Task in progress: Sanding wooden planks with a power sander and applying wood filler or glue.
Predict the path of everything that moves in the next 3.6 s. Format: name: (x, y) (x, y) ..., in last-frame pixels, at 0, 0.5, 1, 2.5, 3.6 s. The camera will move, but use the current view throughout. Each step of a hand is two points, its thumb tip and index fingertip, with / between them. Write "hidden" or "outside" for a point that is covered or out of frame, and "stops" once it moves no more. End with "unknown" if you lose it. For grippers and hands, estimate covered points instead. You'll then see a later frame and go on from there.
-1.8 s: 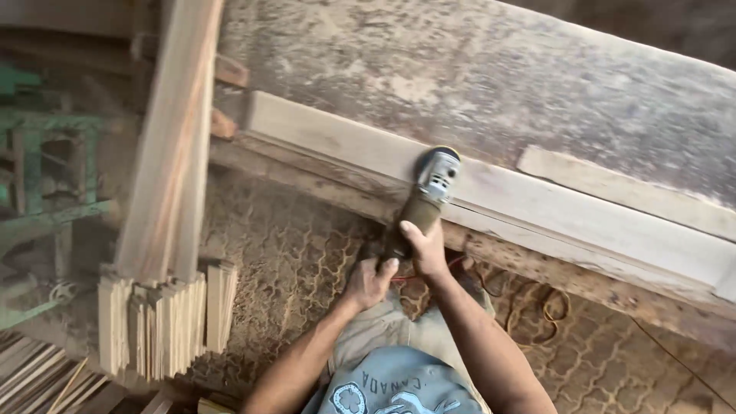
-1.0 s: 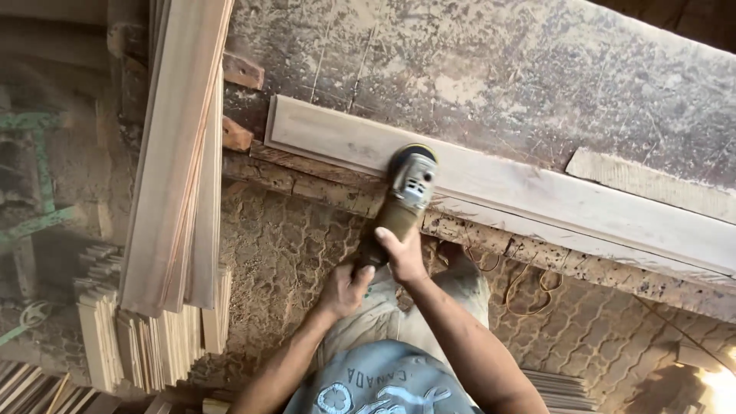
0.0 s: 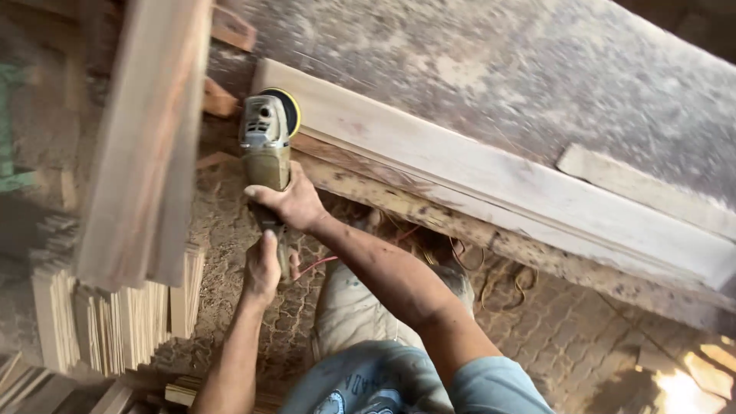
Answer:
olive green power sander: (267, 163) (545, 259) (632, 281) (346, 193) (671, 288)
left hand: (272, 232)/(299, 263) (516, 319)/(495, 331) (610, 335)/(568, 339) (345, 241)/(359, 264) (636, 341)/(610, 342)
right hand: (243, 198)/(262, 178) (533, 285)/(529, 263) (638, 303)/(624, 281) (322, 213)/(324, 188) (664, 301)/(653, 288)

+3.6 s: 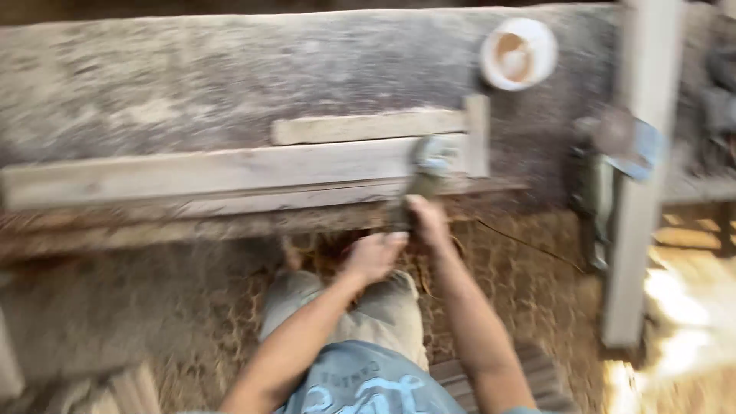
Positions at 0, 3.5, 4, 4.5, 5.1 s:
olive green power sander: (422, 186) (532, 175) stops
pale wooden plank: (247, 171) outside hidden hidden hidden
pale wooden plank: (644, 149) (644, 149) (644, 149) (644, 149) (684, 84)
left hand: (397, 244)/(390, 257) outside unknown

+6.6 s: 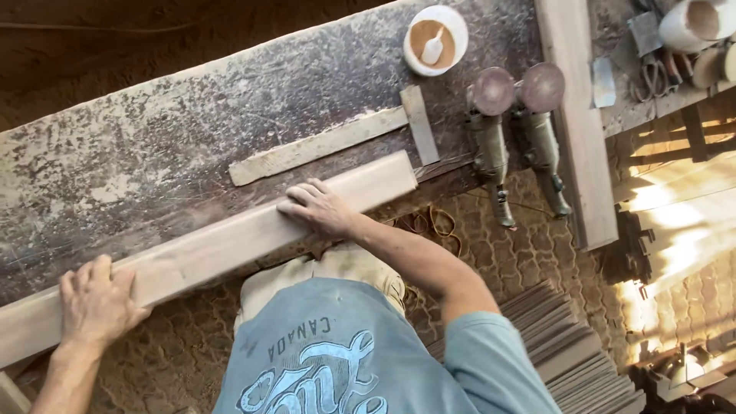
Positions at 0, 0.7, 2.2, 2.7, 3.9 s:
pale wooden plank: (195, 253) (224, 219) (212, 228) stops
small white glue bottle: (432, 49) (432, 49) hidden (420, 247) hidden
left hand: (147, 305)/(129, 279) (184, 255)/(173, 240) (449, 156)/(440, 179) (410, 290)/(405, 290) (371, 262)/(368, 287)
right hand: (309, 228)/(277, 204) (350, 184)/(343, 175) (448, 135)/(459, 138) (429, 253)/(414, 242) outside/(490, 21)

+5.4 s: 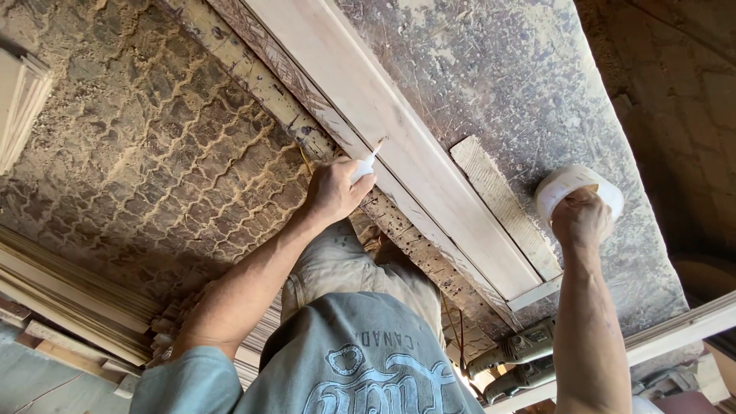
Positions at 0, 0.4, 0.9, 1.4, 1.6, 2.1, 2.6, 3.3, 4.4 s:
small white glue bottle: (363, 169) (379, 151) (350, 154) (371, 177) (445, 229) (493, 275) (513, 254) outside (314, 26)
blue sandpaper piece: hidden hidden hidden hidden hidden hidden hidden (380, 144) (351, 83)
left hand: (369, 174)/(356, 183) (387, 159)/(369, 173) (359, 159)/(348, 177) (378, 194)/(381, 176) (441, 247)/(453, 224) (484, 290)/(497, 270) (510, 265)/(516, 248) outside (318, 42)/(320, 30)
right hand: (580, 190)/(562, 202) (575, 194)/(575, 202) (405, 167)/(408, 167) (443, 245)/(468, 228) (556, 344)/(580, 341) (563, 373)/(564, 368) unknown

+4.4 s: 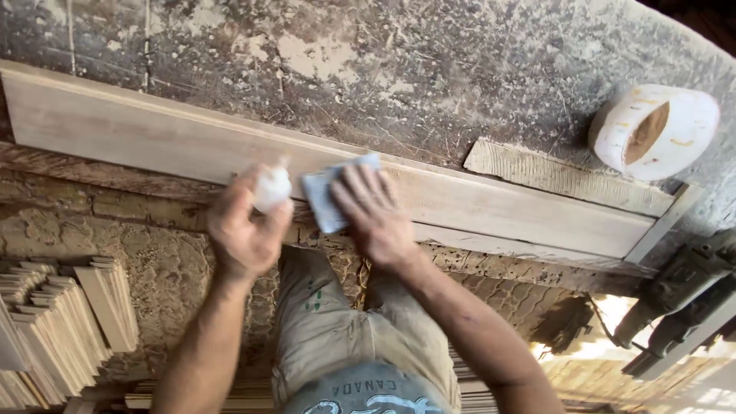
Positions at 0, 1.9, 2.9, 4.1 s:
small white glue bottle: (271, 187) (236, 260) (142, 244) (72, 178)
blue sandpaper piece: (337, 193) (304, 196) (245, 178) (433, 169)
left hand: (285, 197)/(279, 186) (245, 280)/(235, 263) (137, 255)/(133, 245) (61, 176)/(52, 198)
right hand: (352, 211)/(338, 185) (327, 220)/(313, 192) (210, 214)/(180, 187) (372, 195)/(376, 163)

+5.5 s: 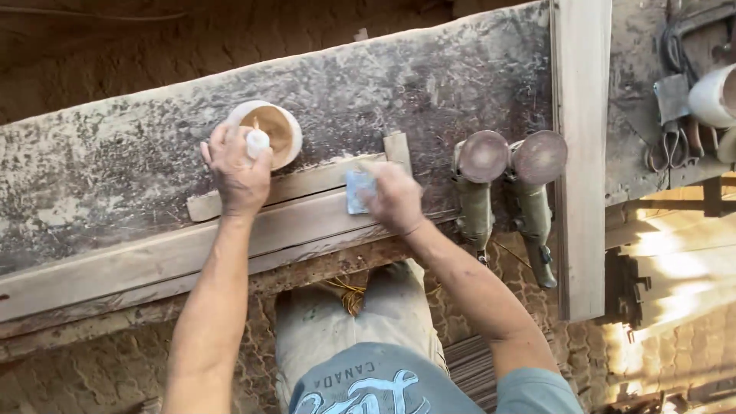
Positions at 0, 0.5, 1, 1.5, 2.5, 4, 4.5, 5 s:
olive green power sander: (475, 201) (475, 201) (475, 201) (427, 248) (266, 279) (351, 251) (190, 293) (148, 306)
small white glue bottle: (256, 143) (340, 111) (431, 101) (416, 107) (416, 107) (416, 107) hidden hidden
white tub of wood filler powder: (265, 135) (345, 119) (423, 96) (423, 103) (423, 103) (423, 103) hidden hidden
blue sandpaper piece: (361, 191) (402, 162) (504, 112) (504, 112) (504, 112) (504, 112) hidden hidden
left hand: (268, 150)/(253, 135) (353, 115)/(347, 110) (433, 113)/(438, 103) (379, 321)/(377, 284) (274, 345)/(284, 353) (329, 330)/(333, 328) (177, 360)/(193, 387) (121, 377)/(153, 396)
right hand: (363, 188)/(362, 170) (421, 163)/(416, 154) (484, 223)/(510, 201) (408, 279)/(402, 247) (233, 318)/(246, 295) (322, 289)/(322, 277) (147, 332)/(163, 306) (107, 347)/(123, 319)

